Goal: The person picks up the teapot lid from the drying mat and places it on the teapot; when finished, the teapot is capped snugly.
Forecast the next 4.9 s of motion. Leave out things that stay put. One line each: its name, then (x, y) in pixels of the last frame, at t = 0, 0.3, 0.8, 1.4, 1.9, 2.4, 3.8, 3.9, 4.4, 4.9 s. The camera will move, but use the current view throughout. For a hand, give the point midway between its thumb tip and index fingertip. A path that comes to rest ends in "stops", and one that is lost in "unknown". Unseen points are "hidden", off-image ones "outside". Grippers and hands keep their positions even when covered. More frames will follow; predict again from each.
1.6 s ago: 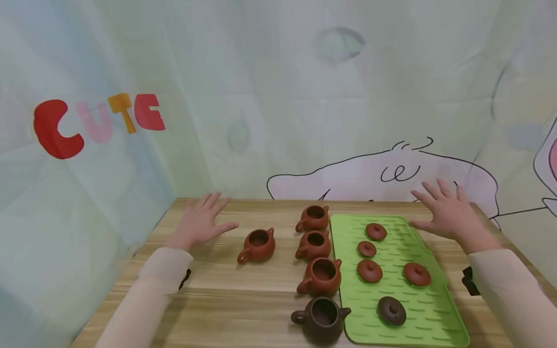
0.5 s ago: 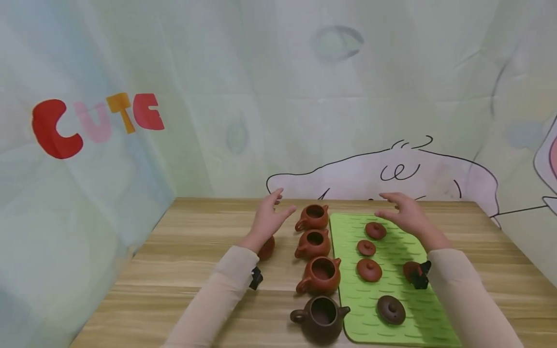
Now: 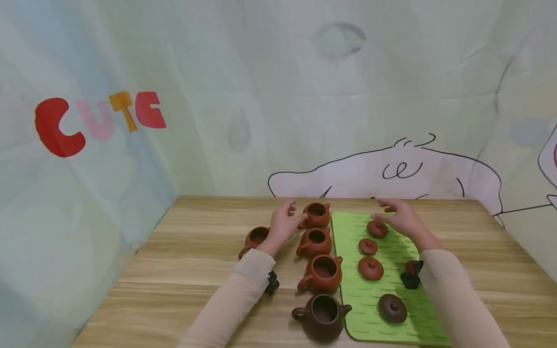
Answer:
red clay teapot lid: (377, 228) (377, 228) (376, 229) (376, 228) (375, 227) (363, 215) (318, 207) stops
left hand: (291, 207) (293, 212) (296, 216) stops
right hand: (362, 207) (362, 212) (362, 221) (364, 225) (363, 223) (351, 211) (307, 203) stops

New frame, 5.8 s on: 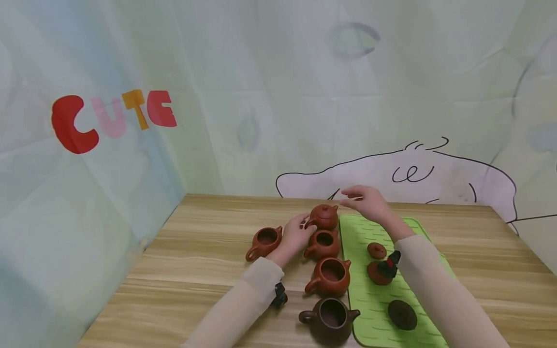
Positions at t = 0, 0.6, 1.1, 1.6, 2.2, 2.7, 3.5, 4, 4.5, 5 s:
small red clay teapot lid: (377, 250) (377, 250) (377, 250) (376, 250) (376, 250) (376, 250) (362, 230) (334, 228) (326, 234) (325, 238)
left hand: (302, 218) (304, 235) (304, 242) (304, 246) stops
right hand: (330, 197) (355, 214) (361, 232) (361, 241) (362, 246) (363, 246) (349, 227) (323, 224) (314, 230) (313, 233)

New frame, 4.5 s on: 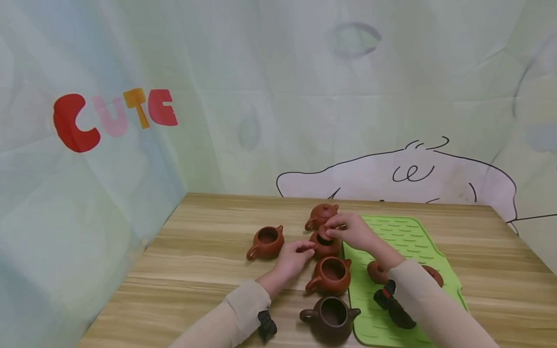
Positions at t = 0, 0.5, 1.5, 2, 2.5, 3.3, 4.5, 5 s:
left hand: (304, 247) (304, 246) (304, 247) (294, 241) (264, 233) (244, 241) (245, 246) (245, 247)
right hand: (314, 229) (313, 232) (313, 234) (324, 224) (351, 233) (362, 254) (363, 265) (365, 265)

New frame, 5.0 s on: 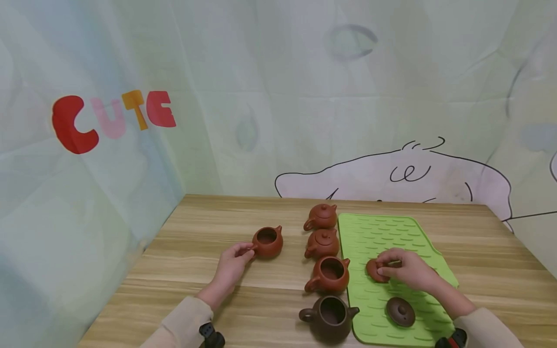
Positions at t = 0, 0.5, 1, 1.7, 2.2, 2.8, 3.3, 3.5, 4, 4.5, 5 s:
red clay teapot lid: (378, 270) (369, 249) (339, 231) (296, 224) (274, 222) (266, 229) (266, 233) stops
right hand: (363, 264) (355, 245) (327, 228) (284, 221) (263, 219) (253, 225) (255, 229) (255, 230) (255, 232) (254, 232) (264, 214)

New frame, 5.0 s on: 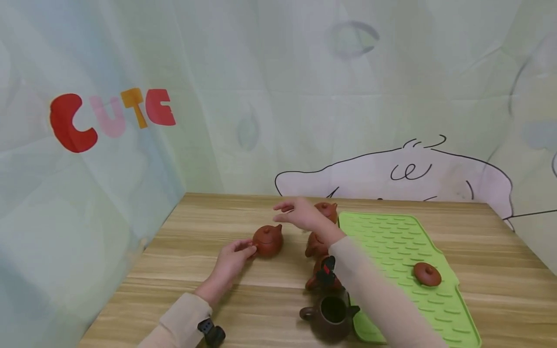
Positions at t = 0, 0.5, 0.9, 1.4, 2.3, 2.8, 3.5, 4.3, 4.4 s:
red clay teapot lid: (426, 274) (426, 274) (426, 274) (426, 274) (427, 274) (427, 274) (426, 273) (388, 260) (380, 258)
left hand: (246, 243) (249, 235) (273, 248) (297, 268) (304, 276) stops
right hand: (264, 213) (310, 199) (361, 215) (399, 243) (416, 264) (414, 267) (412, 267) (374, 254) (368, 254)

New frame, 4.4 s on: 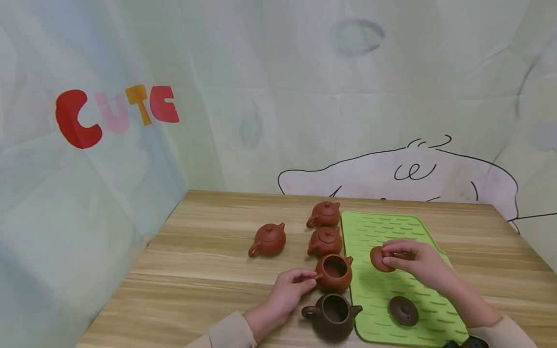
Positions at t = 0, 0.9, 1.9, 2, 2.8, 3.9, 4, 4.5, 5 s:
red clay teapot lid: (383, 258) (339, 261) (333, 266) stops
left hand: (307, 276) (307, 277) (307, 276) (307, 276) (306, 275) (303, 295) (303, 297) (306, 301) (305, 304)
right hand: (371, 254) (325, 256) (321, 261) (321, 261) (325, 256) (385, 290) (386, 294) (392, 303) (391, 306)

